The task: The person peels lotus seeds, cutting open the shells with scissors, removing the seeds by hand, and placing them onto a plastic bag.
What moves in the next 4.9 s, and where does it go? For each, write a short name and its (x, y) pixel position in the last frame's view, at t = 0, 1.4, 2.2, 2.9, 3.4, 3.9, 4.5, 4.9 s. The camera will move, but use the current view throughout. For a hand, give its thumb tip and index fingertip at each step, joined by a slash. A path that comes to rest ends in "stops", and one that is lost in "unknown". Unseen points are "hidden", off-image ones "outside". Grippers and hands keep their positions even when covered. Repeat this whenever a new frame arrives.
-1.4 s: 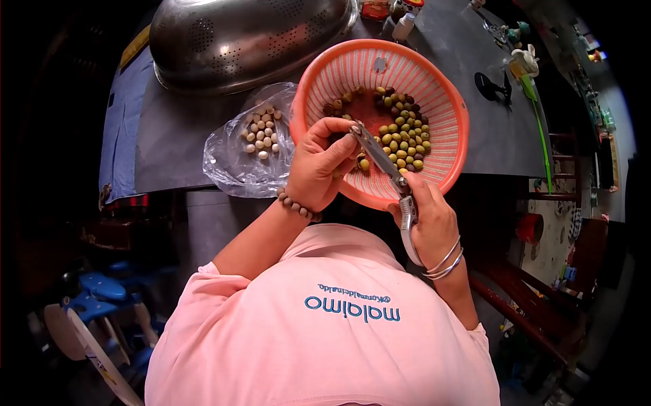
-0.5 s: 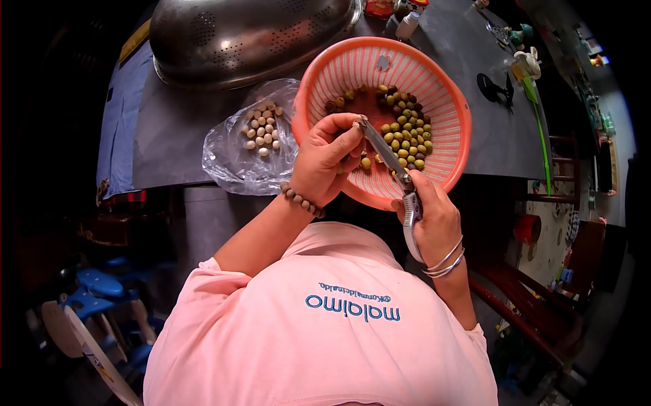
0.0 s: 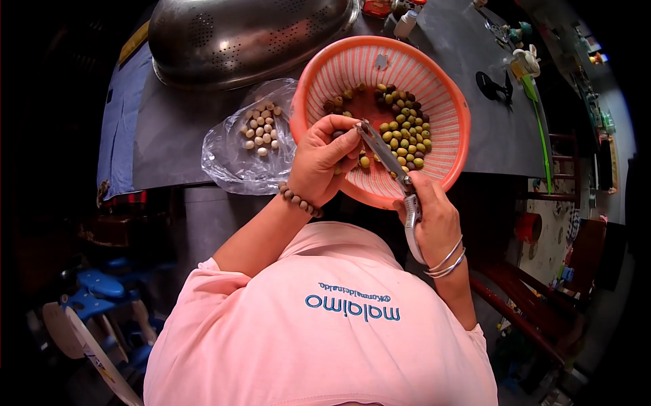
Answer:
right hand: (398, 202)/(411, 172) (394, 225)/(397, 195) (399, 204)/(411, 175) (390, 227)/(390, 204) (393, 211)/(409, 177) unknown

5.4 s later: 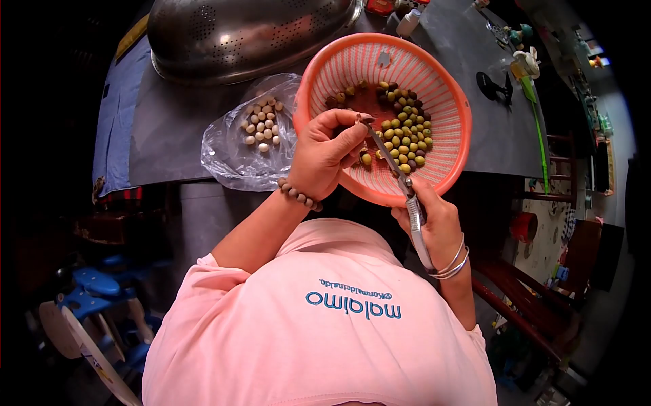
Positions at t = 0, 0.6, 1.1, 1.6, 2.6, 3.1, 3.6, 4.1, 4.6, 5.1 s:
metal scissors with grey handles: (406, 186) (408, 185) (408, 186) (407, 188) (404, 191) (408, 185) (407, 194) (400, 198) (424, 170) (415, 170)
lotus seed with white kernel: (364, 120) (352, 115) (356, 120) (360, 121) (363, 120) (365, 127) (371, 133) (373, 136) (312, 105) (253, 120)
left hand: (357, 129)/(363, 120) (346, 119)/(351, 115) (352, 123)/(353, 116) (353, 125)/(353, 120) (355, 123)/(359, 106) (355, 131)/(360, 116) (357, 139)/(362, 125) (356, 140)/(368, 135) (306, 116)/(304, 102) (247, 127)/(253, 118)
right hand: (396, 210)/(408, 179) (400, 207)/(414, 176) (399, 207)/(413, 176) (399, 208)/(411, 178) (389, 225)/(391, 203) (398, 207)/(414, 175) (394, 225)/(402, 194) (397, 231)/(385, 218) (412, 197)/(427, 161) (412, 191)/(420, 161)

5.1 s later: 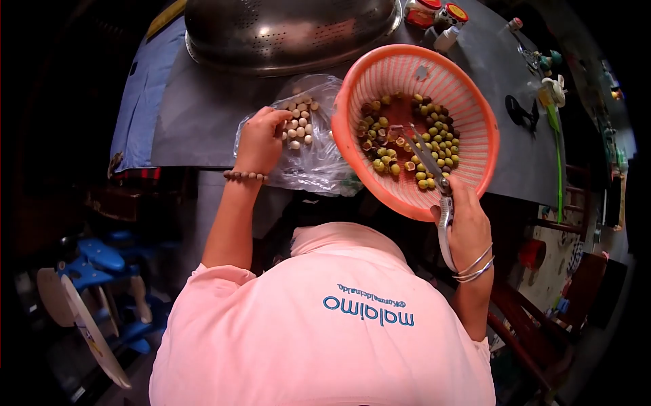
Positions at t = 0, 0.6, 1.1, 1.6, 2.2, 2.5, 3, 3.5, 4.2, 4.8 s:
metal scissors with grey handles: (444, 186) (448, 189) (452, 195) (452, 198) (447, 197) (443, 198) (436, 197) (434, 195) (437, 194) (442, 194)
dark brown lotus seed: hidden hidden (402, 127) (402, 125) (417, 141) (417, 140) (411, 137) (410, 136) (407, 141) (415, 162)
left hand: (282, 122)/(289, 114) (385, 115)/(393, 111) (399, 117)/(410, 116) (392, 113)/(407, 123) (407, 142)/(416, 130) (410, 145)/(415, 136) (401, 142)/(410, 134) (401, 142)/(405, 135) (399, 141)/(401, 141) (407, 159)/(416, 153)
right hand: (438, 206)/(449, 178) (445, 208)/(457, 182) (445, 214)/(459, 187) (441, 217)/(458, 188) (437, 215)/(454, 189) (435, 215)/(450, 187) (432, 214)/(442, 187) (429, 212)/(440, 185) (437, 209)/(446, 183) (429, 214)/(445, 186)

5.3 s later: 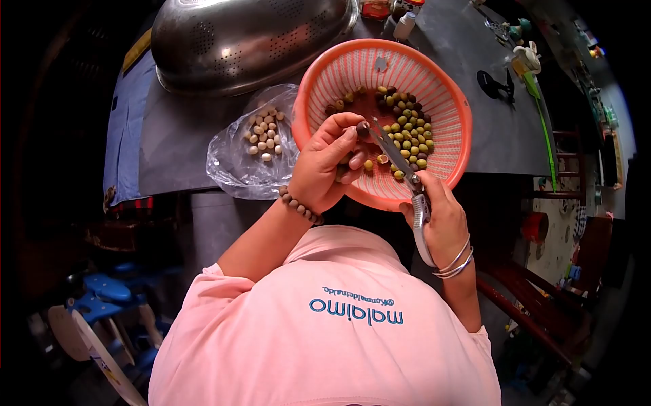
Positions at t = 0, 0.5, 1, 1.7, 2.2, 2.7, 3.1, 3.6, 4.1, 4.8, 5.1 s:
metal scissors with grey handles: (413, 182) (408, 184) (402, 190) (408, 187) (405, 190) (407, 187) (407, 186) (407, 190) (405, 184) (406, 187) (406, 189)
left hand: (350, 131)/(360, 117) (357, 141)/(354, 125) (358, 144)/(350, 130) (356, 137)/(358, 121) (359, 144)/(356, 130) (362, 140)/(363, 124) (355, 138)/(359, 122) (354, 138)/(358, 125) (354, 132)/(356, 117) (353, 136)/(357, 124) (355, 135)/(358, 123)
right hand: (403, 206)/(418, 172) (400, 205)/(412, 174) (399, 210)/(405, 181) (397, 208)/(412, 174) (397, 209)/(407, 179) (397, 208)/(410, 177) (396, 206)/(412, 172) (396, 213)/(407, 183) (395, 206)/(410, 174) (396, 207)/(410, 177) (396, 213)/(408, 182)

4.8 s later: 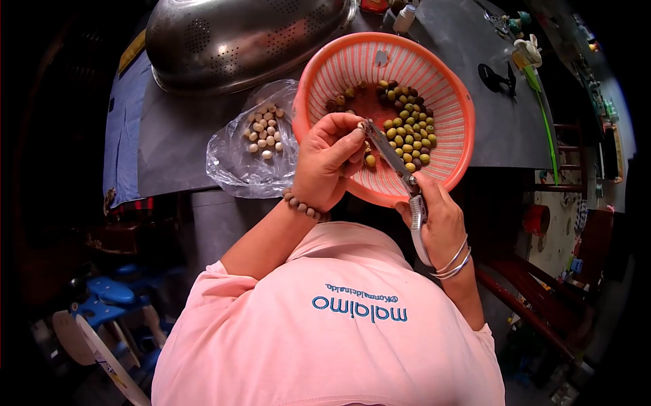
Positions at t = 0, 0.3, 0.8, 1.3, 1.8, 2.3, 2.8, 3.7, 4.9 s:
left hand: (356, 133)/(360, 120) (358, 132)/(361, 119) (356, 128)/(363, 116) (358, 131)/(358, 119) (361, 129)/(366, 120) (361, 125)/(369, 112) (356, 128)/(361, 112) (360, 134)/(368, 116) (353, 122)/(357, 106)

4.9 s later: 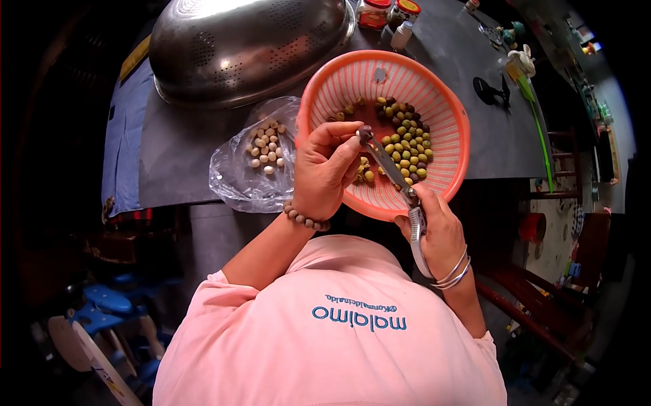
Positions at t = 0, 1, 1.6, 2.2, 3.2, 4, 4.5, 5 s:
metal scissors with grey handles: (409, 196) (406, 201) (405, 206) (415, 195) (439, 196) (449, 199) (420, 197) (413, 203)
dark brown lotus seed: (365, 133) (361, 140) (357, 144) (323, 137) hidden hidden hidden hidden
green lotus seed: hidden hidden hidden hidden hidden (401, 141) (378, 146) (376, 150)
left hand: (355, 140)/(358, 125) (348, 144)/(351, 142) (345, 147)/(355, 132) (313, 140)/(321, 116) (374, 177)/(380, 171) (399, 152)/(402, 140) (375, 151)/(377, 137) (373, 157)/(374, 147)
right hand: (399, 218)/(416, 185) (395, 226)/(406, 192) (388, 243)/(390, 215) (401, 220)/(416, 185) (424, 217)/(441, 186) (436, 222)/(452, 192) (410, 218)/(425, 188) (409, 221)/(413, 192)

